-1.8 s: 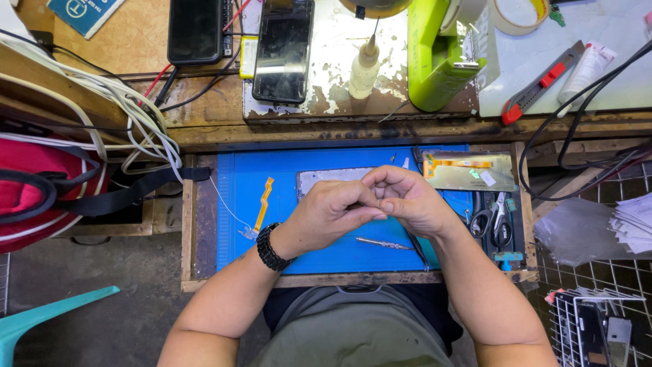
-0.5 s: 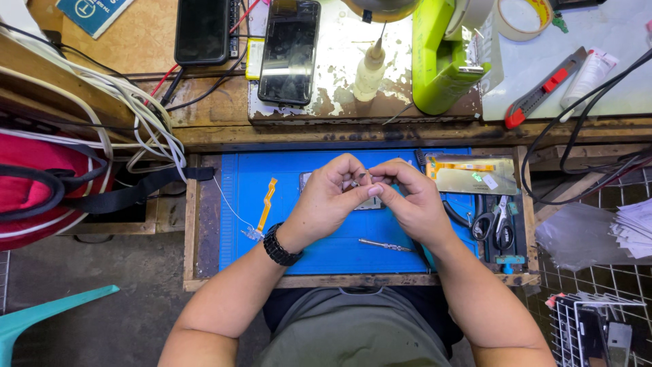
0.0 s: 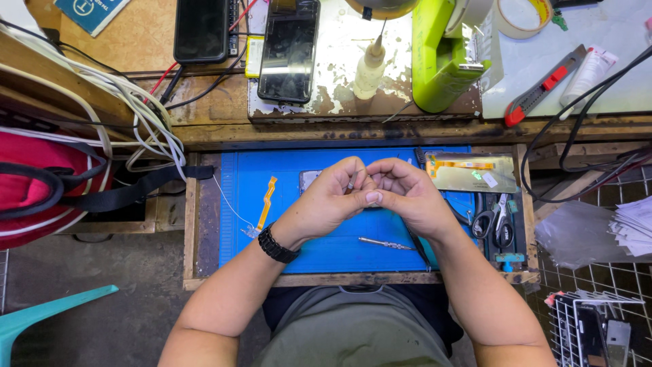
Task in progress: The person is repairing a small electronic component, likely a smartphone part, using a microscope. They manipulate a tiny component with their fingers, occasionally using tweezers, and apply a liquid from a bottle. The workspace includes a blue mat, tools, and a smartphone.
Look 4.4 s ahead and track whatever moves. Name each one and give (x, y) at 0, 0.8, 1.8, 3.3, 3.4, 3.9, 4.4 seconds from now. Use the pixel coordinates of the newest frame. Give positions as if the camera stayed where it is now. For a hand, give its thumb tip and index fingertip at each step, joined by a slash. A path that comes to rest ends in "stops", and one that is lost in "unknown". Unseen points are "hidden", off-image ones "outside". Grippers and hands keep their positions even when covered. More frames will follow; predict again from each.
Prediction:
small thin precision screwdriver: (347, 188) (340, 189) (343, 190) (334, 183) (335, 183) (335, 182) (342, 185)
left hand: (378, 195)/(354, 189) (371, 189)/(348, 177) (376, 194)/(347, 190) (363, 181)/(340, 173) (363, 182)/(339, 172) (364, 179)/(352, 171) (372, 188)/(356, 186)
right hand: (373, 195)/(367, 173) (382, 188)/(374, 171) (375, 197)/(372, 170) (382, 189)/(376, 173) (382, 189)/(375, 174) (380, 192)/(375, 177) (378, 195)/(377, 187)

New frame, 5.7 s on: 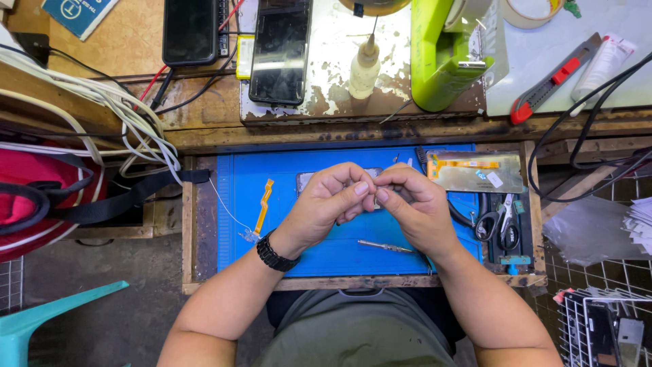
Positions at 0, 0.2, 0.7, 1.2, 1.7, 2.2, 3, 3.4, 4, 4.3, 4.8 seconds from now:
left hand: (362, 182)/(370, 190) (363, 183)/(368, 191) (377, 198)/(367, 196) (380, 200)/(370, 198) (379, 206)/(370, 208) (376, 203)/(371, 202) (375, 195)/(366, 198) (372, 191)/(362, 197) (343, 165)/(348, 172) (348, 165)/(348, 171) (341, 164)/(340, 157)
right hand: (381, 194)/(376, 183) (377, 195)/(374, 186) (371, 199)/(376, 187) (373, 197)/(370, 180) (377, 199)/(368, 174) (380, 189)/(369, 168) (371, 190)/(366, 177) (370, 190)/(367, 170) (370, 186)/(364, 174) (369, 184)/(363, 171) (365, 173)/(355, 163)

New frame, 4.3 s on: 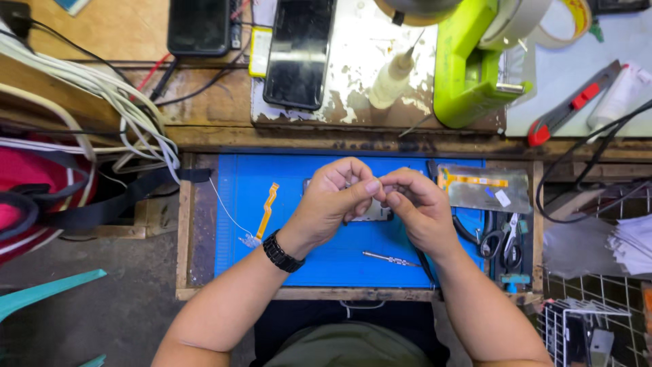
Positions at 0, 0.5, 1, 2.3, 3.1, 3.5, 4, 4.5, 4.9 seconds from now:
small thin precision screwdriver: hidden hidden hidden (382, 165) (378, 174) (377, 191) (427, 169) (456, 163) hidden
left hand: (373, 181)/(371, 186) (368, 180)/(365, 172) (415, 182)/(402, 159) (407, 173)/(386, 159) (407, 161)/(392, 159) (403, 141)/(406, 157) (419, 150)/(442, 136) (427, 154)/(435, 146) (428, 158)/(433, 148)
right hand: (391, 198)/(384, 184) (386, 186)/(375, 175) (419, 182)/(401, 170) (396, 168)/(388, 155) (424, 157)/(416, 144) (419, 162)/(410, 149) (409, 178)/(416, 147) (437, 158)/(437, 145) (445, 156)/(438, 151)

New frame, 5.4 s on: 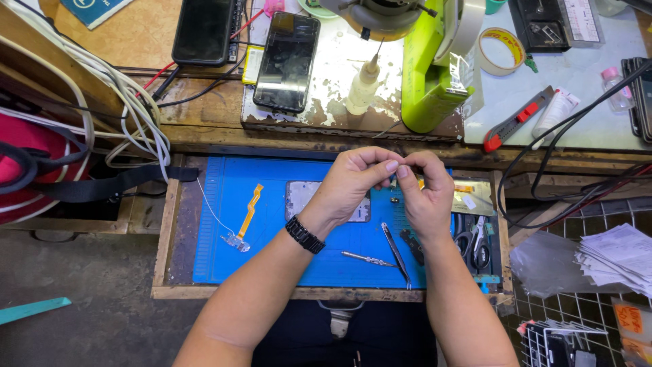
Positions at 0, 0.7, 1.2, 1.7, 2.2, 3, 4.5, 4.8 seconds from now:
left hand: (394, 164)/(401, 161) (396, 167)/(399, 169) (395, 168)/(398, 170) stops
right hand: (399, 166)/(402, 162) (405, 167)/(402, 173) (402, 169)/(401, 172) (403, 173)/(399, 174) (402, 174)/(400, 175) (401, 173)/(398, 173) stops

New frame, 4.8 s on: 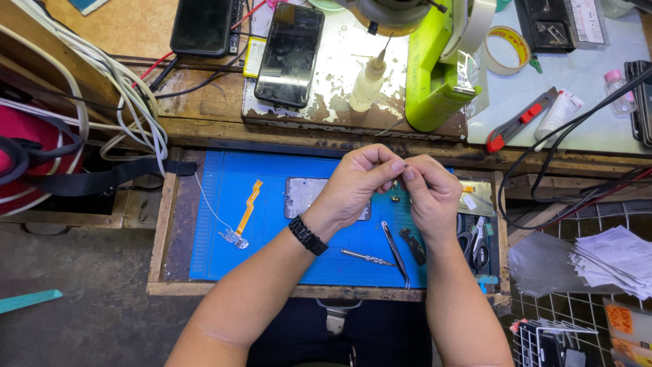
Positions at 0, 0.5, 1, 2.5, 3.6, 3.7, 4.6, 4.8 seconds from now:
left hand: (399, 162)/(397, 168) (399, 163)/(399, 167) (401, 163)/(401, 168) (400, 166)/(399, 162) (406, 169)/(398, 164) (405, 172)/(398, 165) (403, 162)/(402, 161) (399, 159)/(403, 152)
right hand: (404, 168)/(399, 168) (406, 167)/(399, 168) (408, 168)/(399, 169) (407, 170)/(401, 167) (403, 165)/(399, 156) (402, 166)/(397, 155) (401, 160)/(398, 153) (402, 160)/(399, 148)

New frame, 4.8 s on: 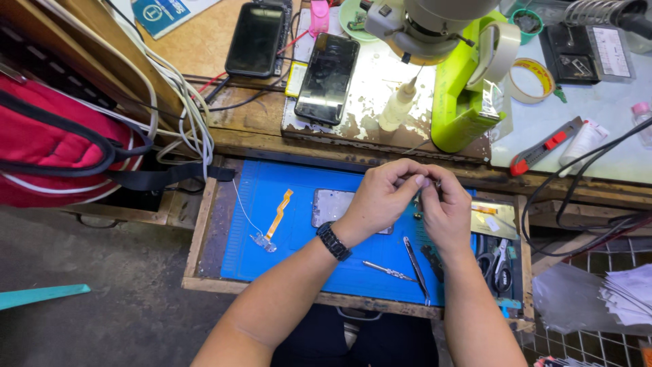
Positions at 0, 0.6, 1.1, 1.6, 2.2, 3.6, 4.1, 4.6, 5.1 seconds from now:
small thin precision screwdriver: (437, 185) (440, 189) (446, 186) (447, 194) (464, 195) (444, 191) (441, 183) (437, 176) (434, 178)
left hand: (423, 178)/(426, 173) (422, 186)/(417, 174) (423, 185)/(421, 177) (425, 197)/(424, 182) (421, 203)/(417, 187) (427, 187)/(423, 175) (409, 166)/(412, 157) stops
right hand: (425, 182)/(423, 171) (428, 193)/(436, 182) (428, 192)/(438, 178) (423, 199)/(425, 185) (444, 209)/(440, 195) (432, 188)/(430, 177) (411, 173)/(410, 164) (410, 170)/(405, 165) (410, 172)/(403, 163)

